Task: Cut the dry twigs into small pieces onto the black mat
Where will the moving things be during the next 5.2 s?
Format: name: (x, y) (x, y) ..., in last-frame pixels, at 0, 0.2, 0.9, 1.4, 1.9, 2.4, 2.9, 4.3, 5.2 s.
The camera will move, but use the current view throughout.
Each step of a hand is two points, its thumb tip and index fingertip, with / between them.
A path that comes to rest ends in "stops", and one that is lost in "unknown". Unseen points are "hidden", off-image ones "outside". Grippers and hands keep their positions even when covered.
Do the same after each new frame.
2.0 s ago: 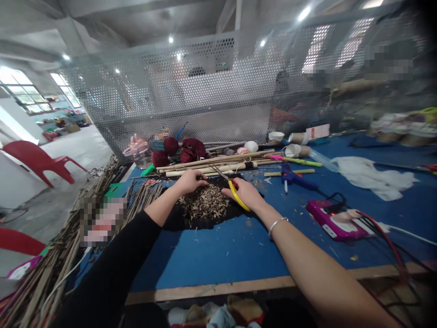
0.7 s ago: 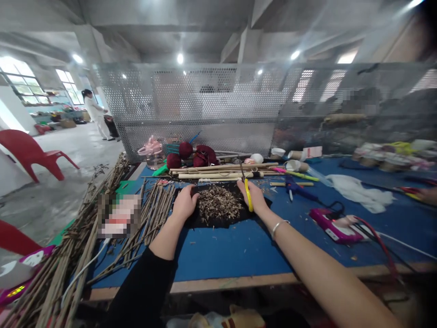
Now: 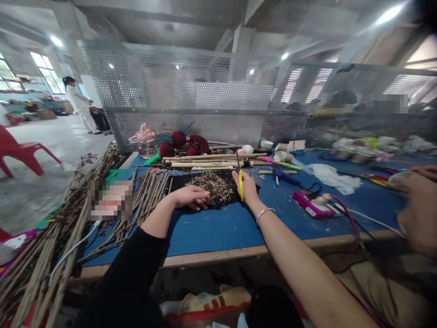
yellow and red handled scissors: (240, 179) (240, 178) (233, 179) (231, 180) (235, 177) (234, 178) (235, 179) (223, 189) (222, 191)
left hand: (210, 192)/(209, 200) (207, 183)/(205, 188) (212, 176)/(216, 168) (208, 177)/(210, 170) (213, 178)/(216, 170) (186, 186)/(192, 176) (194, 178)/(194, 175) (203, 179)/(201, 176) (203, 181)/(197, 178)
right hand: (234, 171)/(237, 180) (233, 172)/(237, 180) (227, 177)/(231, 181) (224, 181)/(232, 183) (228, 177)/(234, 179) (227, 178)/(233, 181) (227, 178)/(234, 183) (216, 198)/(224, 188) (214, 195)/(228, 199)

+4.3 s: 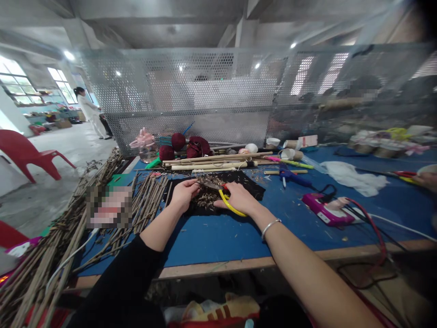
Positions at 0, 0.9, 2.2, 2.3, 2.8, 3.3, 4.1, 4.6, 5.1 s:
yellow and red handled scissors: (223, 193) (221, 196) (221, 194) (220, 194) (219, 195) (220, 196) (231, 186) (227, 186) (231, 184)
left hand: (201, 183)/(199, 181) (201, 186)/(195, 183) (203, 183)/(197, 182) (204, 183)/(198, 182) (207, 183)/(204, 184) (205, 186)/(204, 187) (191, 182)/(189, 184) (190, 196)/(189, 197) (190, 181)/(190, 176)
right hand: (215, 204)/(224, 192) (213, 201)/(228, 204) (211, 204)/(222, 191) (211, 204)/(222, 191) (210, 201)/(222, 198) (212, 199)/(225, 203) (221, 191)/(232, 188) (220, 190)/(230, 192) (222, 185)/(231, 188)

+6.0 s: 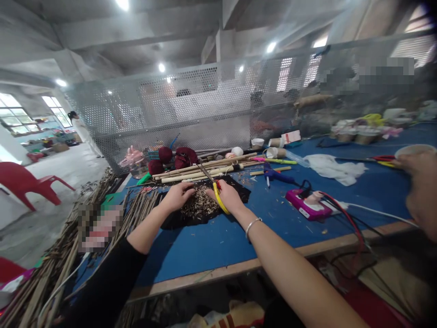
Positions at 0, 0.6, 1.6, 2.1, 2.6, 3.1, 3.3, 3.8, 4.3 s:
yellow and red handled scissors: (216, 189) (218, 189) (218, 190) (218, 189) (223, 186) (231, 183) (228, 183) (228, 183) (220, 188)
left hand: (194, 190)/(195, 186) (209, 214)/(205, 188) (200, 197)/(201, 187) (184, 207)/(178, 205) (192, 207)/(186, 212) (221, 219)/(220, 208) (214, 214)/(211, 206) (214, 198)/(214, 199) (173, 193)/(174, 196)
right hand: (208, 192)/(217, 190) (211, 190)/(218, 191) (209, 192)/(218, 192) (210, 191)/(218, 193) (215, 186)/(223, 190) (222, 178)/(228, 186) (221, 180)/(227, 187) (221, 180)/(228, 186) (212, 187)/(222, 191)

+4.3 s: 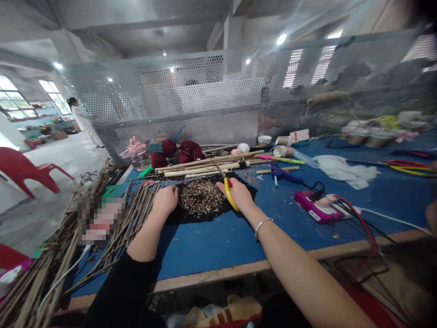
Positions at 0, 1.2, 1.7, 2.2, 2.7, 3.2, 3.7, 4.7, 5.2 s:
yellow and red handled scissors: (227, 185) (226, 188) (224, 189) (219, 190) (214, 196) (213, 197) (212, 197) (215, 194) (216, 194)
left hand: (177, 188)/(178, 191) (192, 196)/(190, 180) (196, 193)/(196, 187) (188, 184)/(189, 181) (192, 185)/(192, 184) (194, 186)/(193, 186) (193, 186)/(193, 187) (193, 190)/(195, 185) (182, 192)/(187, 179)
right hand: (219, 184)/(227, 188) (217, 188)/(226, 191) (215, 190)/(224, 192) (211, 197)/(221, 191) (208, 210)/(215, 191) (203, 205)/(216, 197) (205, 201)/(217, 198) (207, 201)/(220, 193) (209, 201)/(219, 189)

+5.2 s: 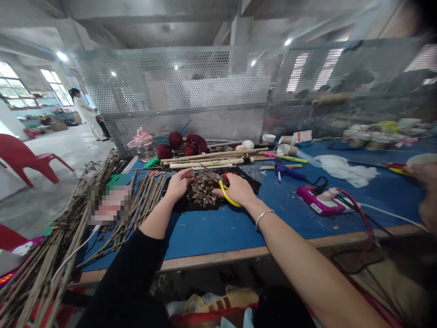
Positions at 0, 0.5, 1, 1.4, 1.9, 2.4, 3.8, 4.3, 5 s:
yellow and red handled scissors: (222, 185) (221, 176) (217, 161) (217, 155) (213, 159) (213, 162) (248, 160) (247, 163) (232, 178)
left hand: (189, 182)/(194, 170) (187, 178)/(187, 165) (178, 184)/(177, 170) (179, 186)/(185, 171) (202, 171)/(201, 173) (208, 167)/(210, 173) (209, 168)/(203, 173) (210, 174)/(207, 178) (212, 180)/(202, 173)
right hand: (215, 192)/(225, 181) (213, 186)/(225, 175) (219, 168)/(222, 156) (221, 160)/(216, 151) (217, 165)/(217, 149) (219, 170)/(220, 151) (241, 166)/(242, 159) (236, 167)/(236, 164) (225, 181)/(229, 182)

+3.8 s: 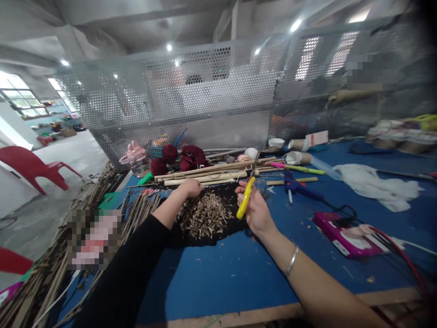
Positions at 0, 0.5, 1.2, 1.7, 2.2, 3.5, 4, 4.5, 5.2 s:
yellow and red handled scissors: (249, 187) (248, 191) (230, 204) (232, 205) (230, 205) stops
left hand: (205, 188)/(200, 192) (205, 198)/(203, 200) (207, 208)/(198, 194) (160, 237)/(150, 232) (149, 244)/(147, 237) (132, 210)/(133, 208) (141, 207)/(139, 210) (137, 209)/(137, 209) (129, 192)/(132, 193)
right hand: (240, 196)/(242, 184) (233, 197)/(235, 188) (222, 208)/(228, 208) (224, 208)/(231, 207) (223, 209)/(231, 209) (224, 209)/(231, 208) (223, 209)/(229, 206) stops

